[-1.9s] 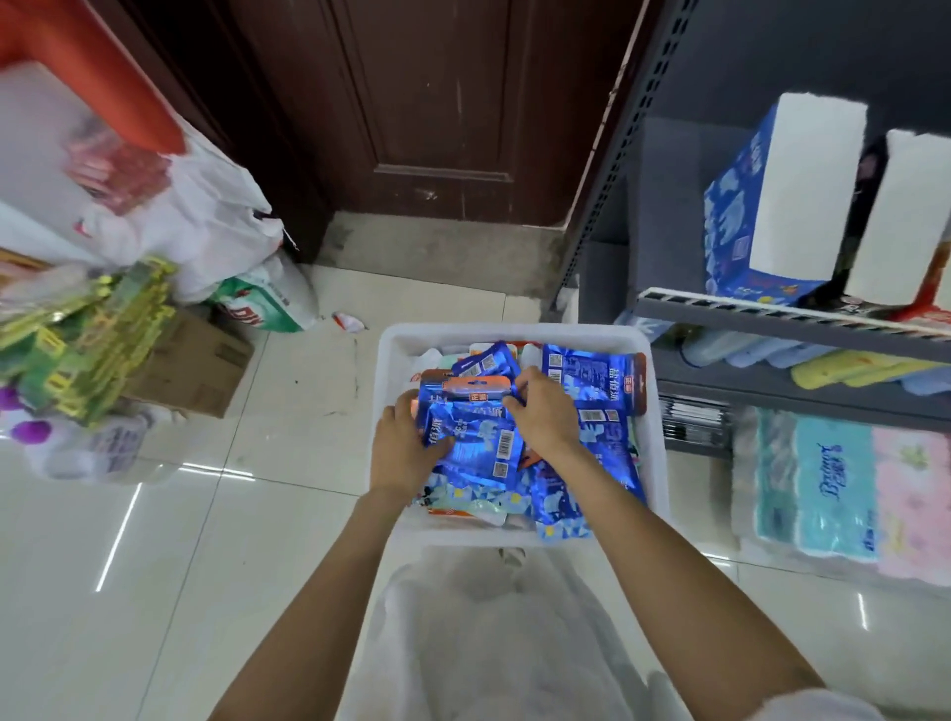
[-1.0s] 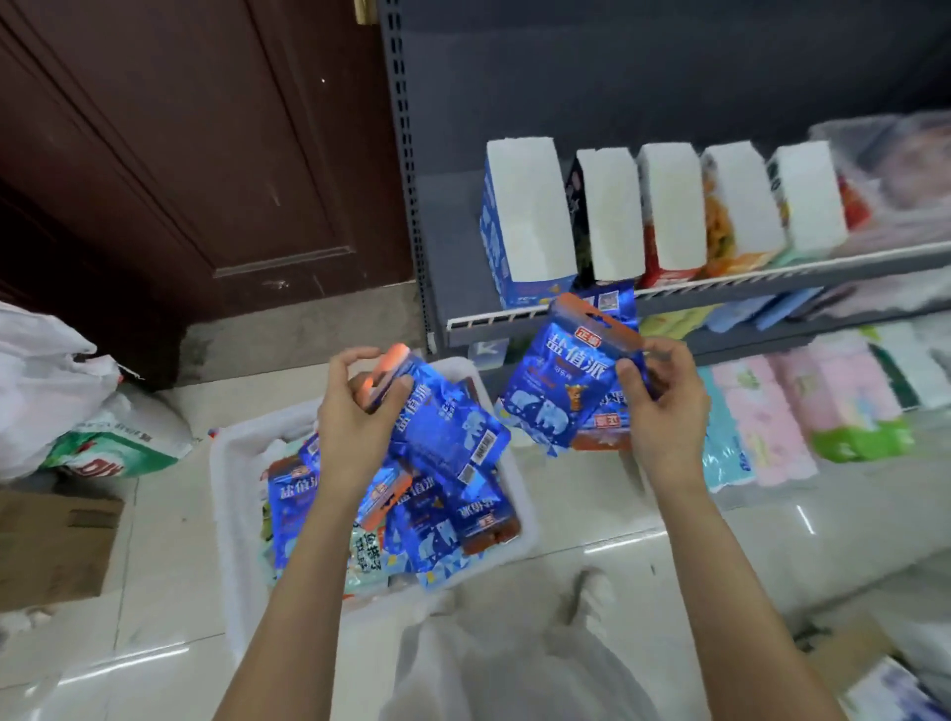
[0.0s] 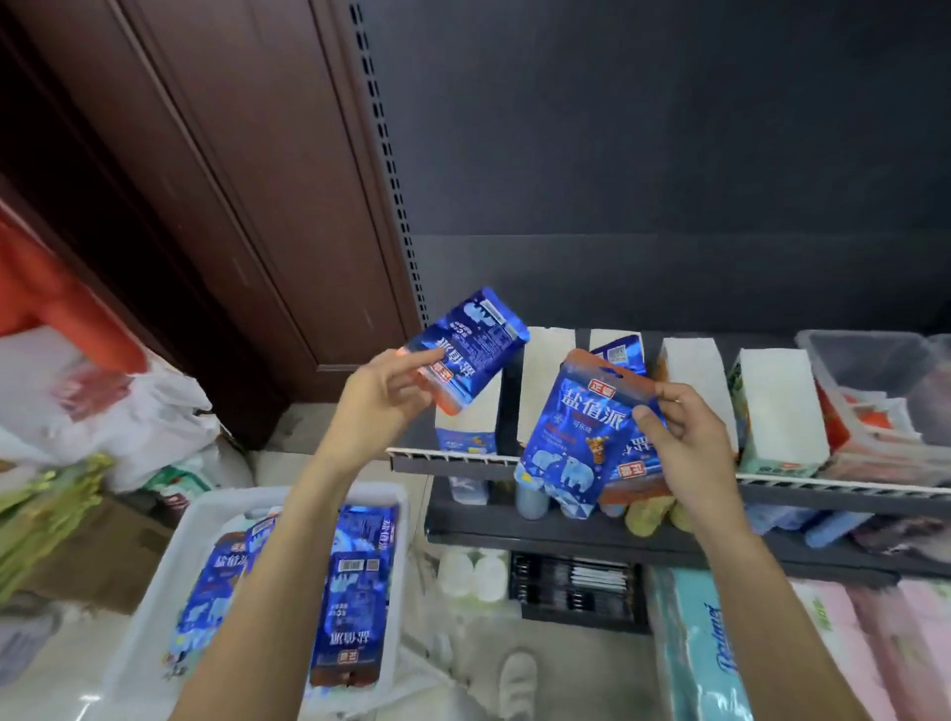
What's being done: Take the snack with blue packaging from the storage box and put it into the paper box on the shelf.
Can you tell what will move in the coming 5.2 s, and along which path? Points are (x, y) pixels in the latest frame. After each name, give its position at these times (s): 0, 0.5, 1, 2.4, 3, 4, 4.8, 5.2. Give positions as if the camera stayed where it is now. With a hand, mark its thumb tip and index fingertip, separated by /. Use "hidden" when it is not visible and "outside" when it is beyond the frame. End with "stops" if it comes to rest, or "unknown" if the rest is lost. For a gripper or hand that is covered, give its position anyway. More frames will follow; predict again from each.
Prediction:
blue snack packet: (468, 348) (459, 333) (456, 366) (458, 421) (458, 421) (458, 421) hidden hidden
blue snack packet: (580, 431) (555, 362) (550, 365) (453, 314) (462, 405) (458, 417) hidden hidden
blue snack packet: (632, 439) (597, 371) (594, 370) (551, 346) (540, 292) (460, 409) hidden hidden
left hand: (420, 399)/(444, 354) (455, 325)/(448, 315) (454, 350)/(441, 348) (443, 317)/(445, 306) (452, 396)/(451, 394) (426, 411)/(435, 403) (220, 585)/(196, 576) (249, 584)/(221, 571)
right hand: (636, 404)/(638, 392) (606, 341)/(607, 334) (597, 339)/(603, 335) (561, 319)/(578, 291) (554, 274)/(561, 288) (482, 403)/(481, 397) (289, 547)/(297, 526) (247, 590)/(275, 520)

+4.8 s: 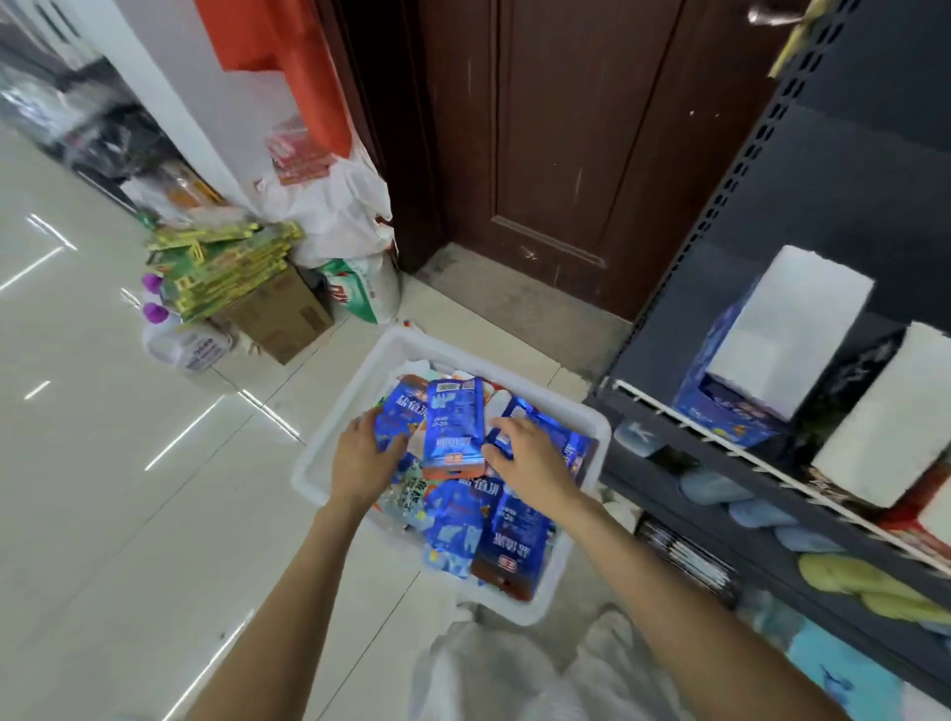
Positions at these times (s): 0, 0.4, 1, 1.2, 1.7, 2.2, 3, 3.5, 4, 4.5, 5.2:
blue snack packet: (453, 427) (438, 411) (372, 387) (407, 388) (689, 537) (886, 411) (842, 366) (837, 391) (837, 391) (837, 391) hidden
blue snack packet: hidden hidden (361, 449) (394, 453) (630, 572) outside outside (934, 352) (836, 278) (740, 382) (738, 383)
left hand: (402, 434)/(379, 411) (419, 439)/(393, 409) (371, 414)/(355, 378) (403, 409)/(393, 368) (668, 496)/(671, 484) (808, 402)/(819, 373) (792, 345)/(794, 342) (793, 325)/(840, 292) (808, 267)/(816, 258) (716, 361)/(727, 355) outside
right hand: (483, 442)/(489, 418) (416, 445)/(457, 389) (426, 398)/(448, 363) (492, 417)/(456, 357) (733, 567)/(720, 524) outside outside outside outside outside outside

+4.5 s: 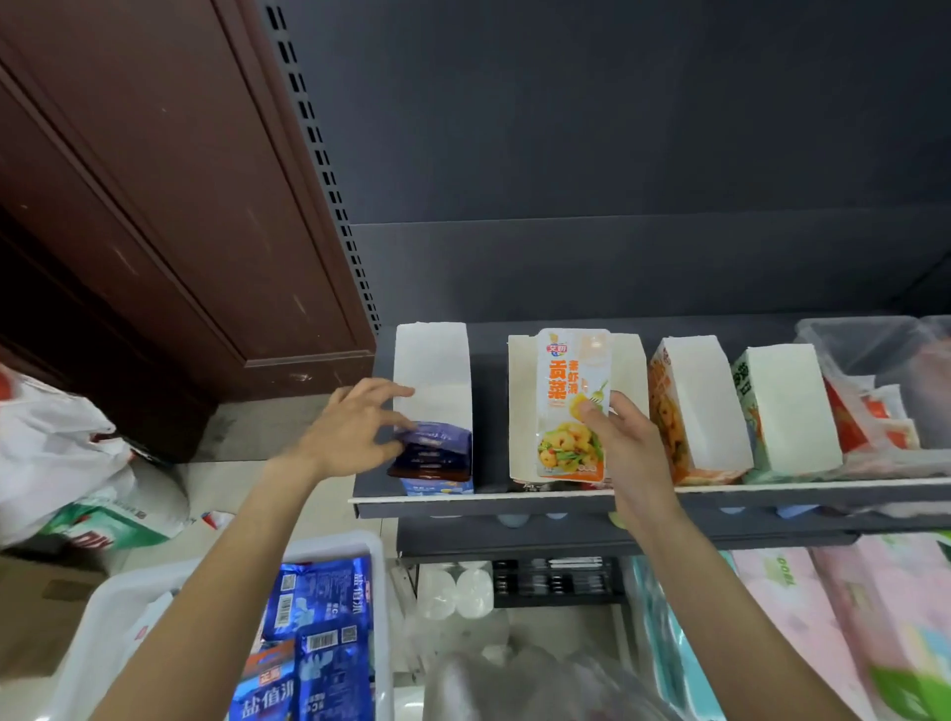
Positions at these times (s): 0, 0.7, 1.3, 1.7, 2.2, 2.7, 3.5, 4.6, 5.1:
white and orange snack packet: (572, 404) (761, 412) (732, 467) (714, 472) stops
blue snack packet: hidden hidden hidden hidden (302, 606) (280, 624) (219, 615) (503, 485) (439, 396)
blue snack packet: hidden hidden hidden hidden hidden hidden (134, 677) (464, 539) (314, 478)
blue snack packet: hidden hidden hidden hidden outside outside (88, 711) (428, 551) (352, 525)
left hand: (406, 441)/(418, 426) (631, 464)/(632, 436) (620, 480)/(634, 476) (605, 498)/(603, 489) (210, 719)/(168, 696) outside/(229, 681) (114, 710)/(119, 690) (444, 556)/(423, 533) (362, 523)/(329, 510)
right hand: (583, 400)/(575, 387) (766, 422)/(761, 409) (756, 484)/(740, 466) (783, 478)/(749, 457) (306, 672)/(290, 619) (261, 675)/(298, 573) (254, 559)/(235, 577) (541, 500)/(552, 486) (438, 371)/(428, 348)

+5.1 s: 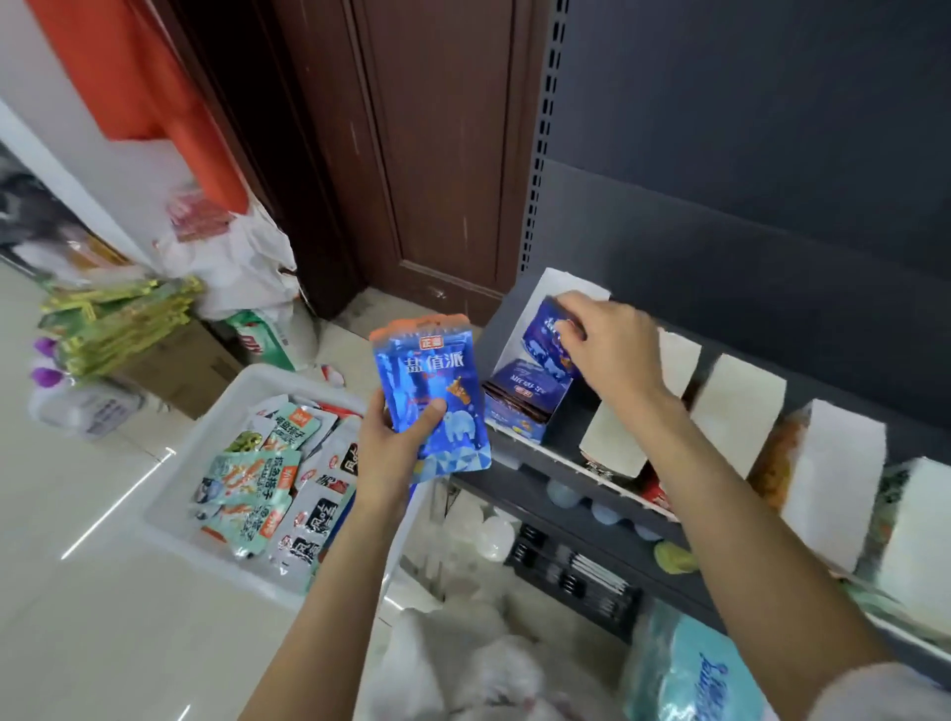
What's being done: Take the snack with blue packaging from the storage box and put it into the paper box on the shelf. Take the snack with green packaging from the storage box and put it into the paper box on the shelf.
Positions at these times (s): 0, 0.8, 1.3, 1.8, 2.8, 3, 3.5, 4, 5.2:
blue snack packet: (551, 336) (541, 352) hidden hidden hidden hidden hidden hidden hidden
blue snack packet: (423, 349) (546, 271) (544, 352) (534, 367) hidden hidden hidden hidden hidden
blue snack packet: (434, 401) (693, 279) (650, 261) (545, 349) stops
blue snack packet: (370, 524) (370, 524) (370, 524) (370, 524) (370, 524) (376, 499) (380, 451) (410, 451) (557, 320)
green snack packet: hidden hidden hidden hidden hidden hidden (329, 497) (296, 444) (484, 384)
left hand: (442, 404)/(422, 383) (541, 276)/(546, 263) (526, 353)/(542, 344) (514, 352)/(514, 349) (339, 569)/(315, 516) (323, 558)/(334, 521) (288, 513)/(284, 478) (255, 446)/(255, 442) (443, 359)/(452, 355)
right hand: (562, 313)/(563, 291) (710, 290)/(738, 271) (670, 275)/(690, 265) (570, 349)/(575, 310) (347, 581)/(358, 482) (344, 573)/(360, 479) (401, 458)/(399, 454) (425, 462)/(430, 455) (575, 314)/(579, 300)

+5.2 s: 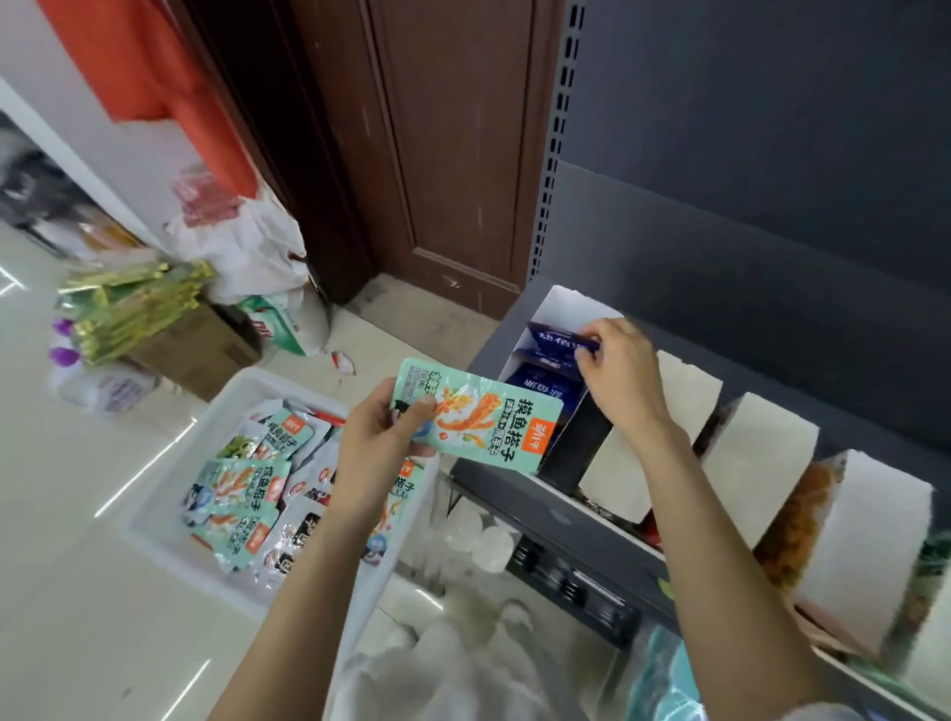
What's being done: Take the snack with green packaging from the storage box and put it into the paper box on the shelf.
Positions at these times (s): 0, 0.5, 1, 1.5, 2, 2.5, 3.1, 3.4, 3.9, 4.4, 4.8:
green snack packet: (477, 415) (589, 466) (909, 700) outside outside (909, 677) stops
green snack packet: (392, 505) (392, 505) (392, 505) (392, 505) (392, 505) (392, 505) (392, 505) (392, 505) (392, 505) (392, 505) (342, 496)
left hand: (428, 397)/(438, 391) (547, 509)/(567, 505) (796, 619)/(793, 577) outside outside (948, 608)/outside (935, 611)/(939, 591) outside (343, 557)/(343, 539) (304, 541)/(290, 498) (292, 512)/(293, 502)
right hand: (581, 342)/(587, 325) (646, 448)/(612, 441) outside outside outside outside outside outside (468, 589)/(455, 560) (359, 504)/(377, 462) (331, 510)/(375, 438)

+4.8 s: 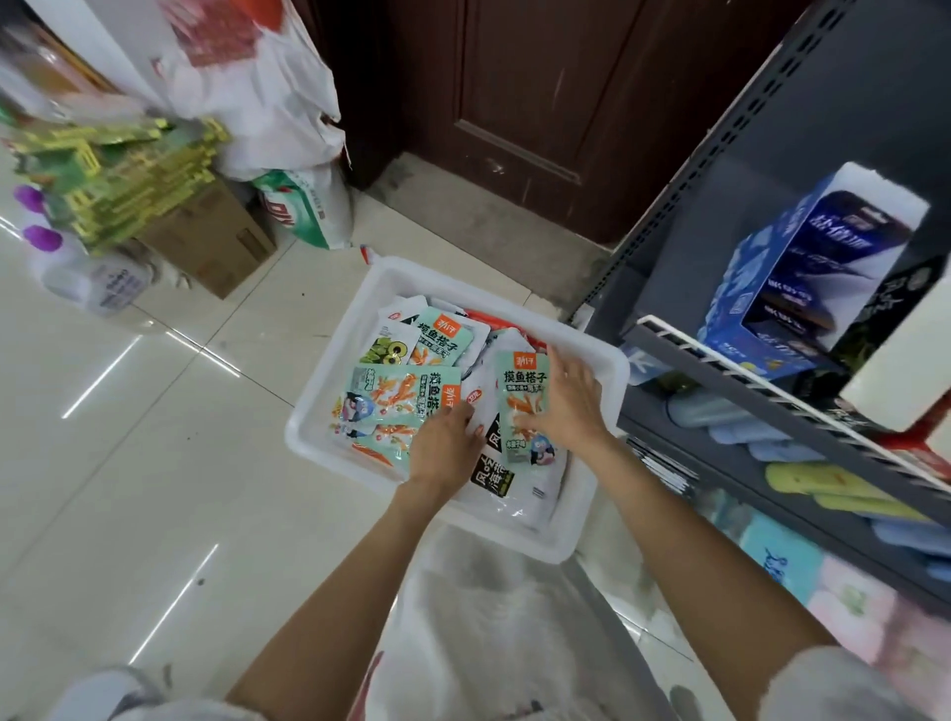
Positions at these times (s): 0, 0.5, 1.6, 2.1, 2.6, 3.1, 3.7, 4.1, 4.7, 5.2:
green snack packet: (525, 404) (549, 390) (728, 432) outside outside outside outside stops
bunch of white and black snack packets: (487, 409) (493, 422) (705, 387) (930, 533) outside outside outside outside (903, 355) (884, 340)
white and black snack packet: hidden hidden (674, 368) outside outside outside outside outside outside outside
left hand: (479, 421)/(469, 410) (461, 390)/(453, 381) (691, 356)/(725, 373) outside outside outside outside outside outside (936, 328)/(930, 307)
right hand: (510, 418)/(548, 342) (537, 398)/(564, 347) (716, 438)/(765, 407) outside outside outside outside outside outside outside

